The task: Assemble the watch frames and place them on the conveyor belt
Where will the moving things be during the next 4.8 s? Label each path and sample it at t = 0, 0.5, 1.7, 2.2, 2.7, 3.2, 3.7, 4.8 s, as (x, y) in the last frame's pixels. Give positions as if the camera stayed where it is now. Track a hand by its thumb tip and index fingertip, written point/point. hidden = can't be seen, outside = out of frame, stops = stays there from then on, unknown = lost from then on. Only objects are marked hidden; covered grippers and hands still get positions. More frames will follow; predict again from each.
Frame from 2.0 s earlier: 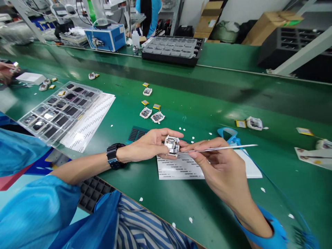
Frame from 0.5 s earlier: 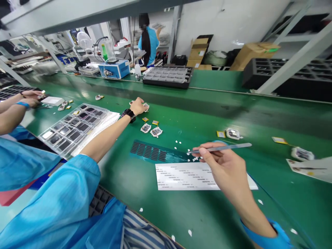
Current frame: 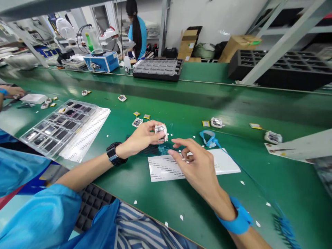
metal tweezers: (206, 142) (204, 147) (198, 148) (196, 149) (187, 160) (181, 164) (200, 150) (181, 165)
white watch frame with battery: (161, 131) (163, 142) (164, 144) (159, 140) (162, 143) (162, 148) (163, 147) (165, 150)
left hand: (170, 134)/(164, 128) (164, 142)/(163, 142) (165, 146)/(162, 146) (166, 141)/(159, 139) (166, 146)/(169, 141) (169, 150)/(171, 146) (173, 148)/(171, 146) (169, 151)/(173, 144)
right hand: (172, 148)/(171, 143) (172, 144)/(172, 145) (173, 146)/(172, 148) (185, 142)/(179, 140) (177, 146)/(172, 147) (175, 148)/(167, 148) (171, 146)/(172, 144) (174, 149)/(168, 149)

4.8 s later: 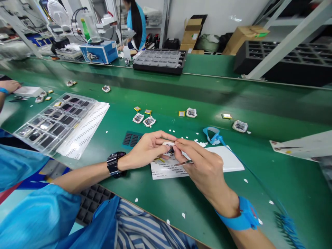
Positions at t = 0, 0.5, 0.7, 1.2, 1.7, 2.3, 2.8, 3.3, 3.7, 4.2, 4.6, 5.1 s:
metal tweezers: (185, 163) (192, 147) (192, 143) (187, 142) (192, 139) (205, 140) (201, 142) (201, 142) (206, 139) (176, 134) (175, 136) (188, 130)
white watch frame with battery: (169, 148) (160, 157) (160, 157) (160, 156) (159, 142) (161, 139) (161, 141) (162, 140) (155, 134) (146, 133) stops
left hand: (172, 149)/(177, 141) (163, 154)/(167, 156) (161, 153)/(167, 156) (164, 157)/(167, 156) (164, 143)/(163, 143) (165, 141)/(168, 131) (166, 143)/(171, 132) (167, 143)/(171, 132) (166, 139)/(162, 128) (151, 134)/(149, 127) (150, 135)/(150, 126) (153, 135)/(152, 125)
right hand: (178, 146)/(171, 147) (177, 148)/(177, 152) (177, 149)/(179, 150) (174, 148)/(178, 148) (181, 142)/(186, 143) (187, 136)/(197, 137) (181, 140)/(191, 140) (179, 139)/(190, 141) (184, 135)/(191, 138) (161, 136)/(166, 136) (160, 136)/(164, 138) (174, 132)/(178, 134)

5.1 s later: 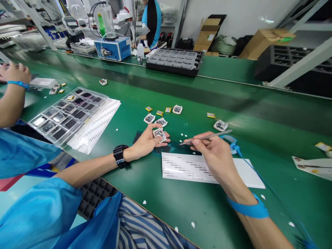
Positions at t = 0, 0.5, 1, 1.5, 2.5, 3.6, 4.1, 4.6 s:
metal tweezers: (206, 137) (212, 151) (211, 152) (210, 149) (213, 157) (228, 142) (235, 141) (192, 174)
white watch frame with battery: (160, 135) (177, 146) (175, 146) (174, 143) (175, 143) (145, 90) stops
white watch frame with battery: (177, 109) (177, 109) (177, 109) (177, 109) (177, 109) (161, 103) (169, 107) (176, 149)
left hand: (165, 137)/(164, 127) (178, 138)/(184, 138) (178, 138)/(184, 138) (176, 154)/(184, 137) (175, 153)/(181, 136) (160, 108)/(161, 100) (176, 104)/(172, 106) (190, 152)/(178, 147)
right hand: (191, 138)/(193, 139) (187, 149)/(186, 152) (185, 149)/(183, 152) (189, 147)/(190, 148) (191, 152)/(190, 155) (211, 139)/(208, 140) (218, 138)/(210, 141) (195, 156)/(181, 152)

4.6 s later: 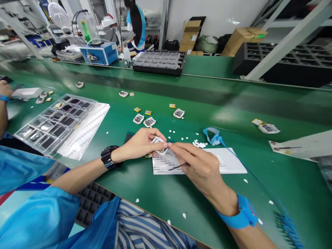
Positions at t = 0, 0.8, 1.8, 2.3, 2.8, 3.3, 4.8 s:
metal tweezers: (178, 167) (175, 164) (184, 164) (185, 161) (184, 161) (190, 157) (179, 161)
left hand: (174, 147)/(165, 144) (165, 147)/(165, 145) (167, 146)/(165, 143) (168, 145)/(168, 141) (169, 148)/(168, 143) (169, 146)/(168, 144) (170, 148)/(174, 146)
right hand: (180, 150)/(167, 148) (172, 151)/(164, 151) (187, 149)/(170, 151) (176, 145)/(169, 146) (173, 146)/(167, 147) (170, 144)/(170, 143) (173, 148)/(166, 150)

